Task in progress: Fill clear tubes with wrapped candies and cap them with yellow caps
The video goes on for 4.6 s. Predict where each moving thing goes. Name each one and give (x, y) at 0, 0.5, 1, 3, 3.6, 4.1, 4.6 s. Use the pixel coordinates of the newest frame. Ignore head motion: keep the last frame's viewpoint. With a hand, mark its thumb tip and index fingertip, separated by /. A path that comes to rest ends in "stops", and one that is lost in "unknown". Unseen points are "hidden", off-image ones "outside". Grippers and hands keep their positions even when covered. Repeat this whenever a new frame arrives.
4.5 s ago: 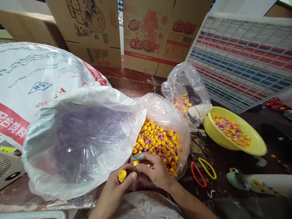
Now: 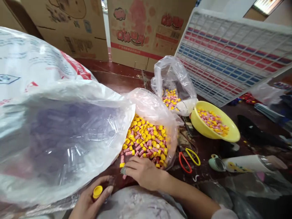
clear candy tube with yellow cap: (97, 192) (102, 191) (108, 179) hidden hidden hidden hidden
pink candy on yellow cap: hidden hidden hidden hidden hidden (141, 157) (125, 168)
left hand: (112, 185)/(112, 179) (116, 185)/(118, 179) (121, 172)/(124, 175) unknown
right hand: (129, 173)/(127, 174) (126, 172)/(126, 171) (115, 201)/(115, 169) (132, 157)/(137, 156) (144, 165)/(138, 164) (144, 155)/(144, 155) (128, 165)/(132, 161)

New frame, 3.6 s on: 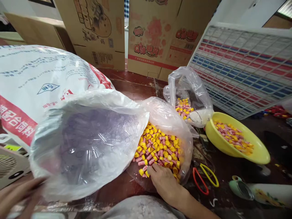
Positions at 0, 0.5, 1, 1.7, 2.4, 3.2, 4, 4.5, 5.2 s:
pink candy on yellow cap: hidden (154, 167) (139, 177) (129, 141) (115, 172) (124, 191) hidden hidden hidden
pink candy on yellow cap: hidden hidden hidden hidden (149, 165) (136, 182) hidden hidden hidden
clear plastic tube: hidden hidden hidden hidden (123, 169) (130, 182) hidden hidden hidden
pink candy on yellow cap: hidden hidden hidden hidden hidden hidden (144, 172) (142, 175) (139, 181)
clear plastic tube: hidden hidden hidden hidden hidden hidden hidden (120, 175) (134, 183)
right hand: (155, 176)/(149, 174) (157, 165)/(157, 165) (141, 174)/(145, 171) (159, 158)/(161, 162) (154, 163)/(158, 168) (135, 181)/(146, 180) (146, 171)/(146, 173) (145, 174)/(145, 170) (139, 181)/(146, 179)

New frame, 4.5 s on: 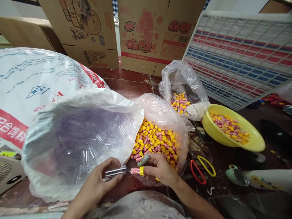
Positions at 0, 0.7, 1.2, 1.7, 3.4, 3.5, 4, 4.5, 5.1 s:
pink candy on yellow cap: (137, 171) (136, 177) (116, 142) (116, 157) hidden hidden hidden hidden hidden
clear plastic tube: (116, 172) (131, 179) hidden hidden hidden hidden hidden hidden hidden
pink candy on yellow cap: hidden hidden hidden hidden (138, 164) (139, 164) (142, 161) (132, 176) (96, 162)
clear plastic tube: hidden hidden hidden hidden hidden hidden (126, 172) (127, 179) (92, 166)
left hand: (123, 172)/(119, 171) (138, 180)/(138, 181) (111, 141)/(120, 139) (125, 154)/(126, 152) unknown
right hand: (140, 170)/(141, 166) (135, 177)/(143, 175) (149, 145)/(146, 146) (148, 150)/(155, 155) (144, 159)/(144, 162) (143, 163)/(141, 163) (143, 162)/(145, 158) (132, 174)/(140, 173) (143, 159)/(138, 160)

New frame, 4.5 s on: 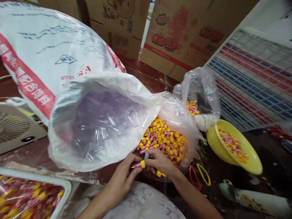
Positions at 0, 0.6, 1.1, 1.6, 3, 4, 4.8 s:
pink candy on yellow cap: (140, 165) (107, 144) (123, 141) (131, 163) hidden hidden hidden
clear plastic tube: (135, 166) (103, 146) hidden hidden hidden hidden hidden
clear candy tube with yellow cap: hidden hidden hidden hidden hidden (135, 168) (119, 156)
left hand: (141, 167)/(142, 166) (111, 146)/(110, 141) (125, 139)/(127, 138) (144, 164)/(142, 164) (116, 144)/(117, 139) (137, 171)/(138, 170) (124, 154)/(123, 150)
right hand: (140, 163)/(145, 164) (148, 152)/(143, 152) (150, 153)/(153, 155) (147, 151)/(150, 154) (161, 140)/(162, 141) (133, 185)/(138, 158) (140, 154)/(141, 153)

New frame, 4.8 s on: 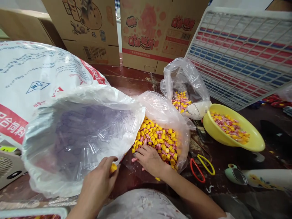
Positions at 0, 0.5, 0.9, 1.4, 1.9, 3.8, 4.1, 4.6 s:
clear candy tube with yellow cap: (113, 168) (108, 144) (111, 148) (121, 156) (93, 143) hidden hidden hidden
pink candy on yellow cap: hidden hidden hidden hidden hidden hidden (142, 164) (128, 155)
left hand: (116, 165)/(116, 161) (118, 142)/(114, 149) (116, 146)/(116, 146) (122, 156)/(124, 155) (85, 144)/(94, 140) (72, 174)/(80, 167) (95, 155)/(90, 155) (122, 173)/(119, 165)
right hand: (135, 160)/(137, 159) (136, 155)/(137, 155) (133, 150)/(136, 153) (128, 156)/(129, 151) (145, 155)/(146, 156) (143, 163)/(142, 163) (144, 161)/(146, 162) (131, 153)/(132, 150)

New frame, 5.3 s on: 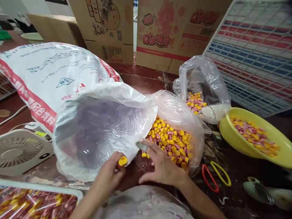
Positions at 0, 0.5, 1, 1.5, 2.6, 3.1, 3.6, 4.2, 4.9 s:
pink candy on yellow cap: (122, 161) (120, 153) (127, 168) (133, 161) (127, 164) hidden hidden hidden hidden
clear plastic tube: (120, 167) (122, 169) (125, 172) (132, 166) (126, 168) hidden hidden hidden hidden
pink candy on yellow cap: hidden hidden (141, 154) (140, 161) (134, 162) hidden hidden hidden hidden
pink candy on yellow cap: hidden hidden hidden hidden hidden hidden hidden (138, 156) (136, 165)
left hand: (123, 166)/(125, 164) (118, 152)/(118, 151) (138, 169)/(141, 159) (145, 166)/(144, 167) (144, 165)/(142, 166) unknown
right hand: (136, 178)/(138, 147) (149, 158)/(146, 159) (144, 151)/(142, 151) (136, 189)/(141, 156) (133, 182)/(138, 156) (152, 151)/(152, 154) (143, 157)/(139, 157) (140, 157)/(144, 158) (138, 168)/(136, 160)

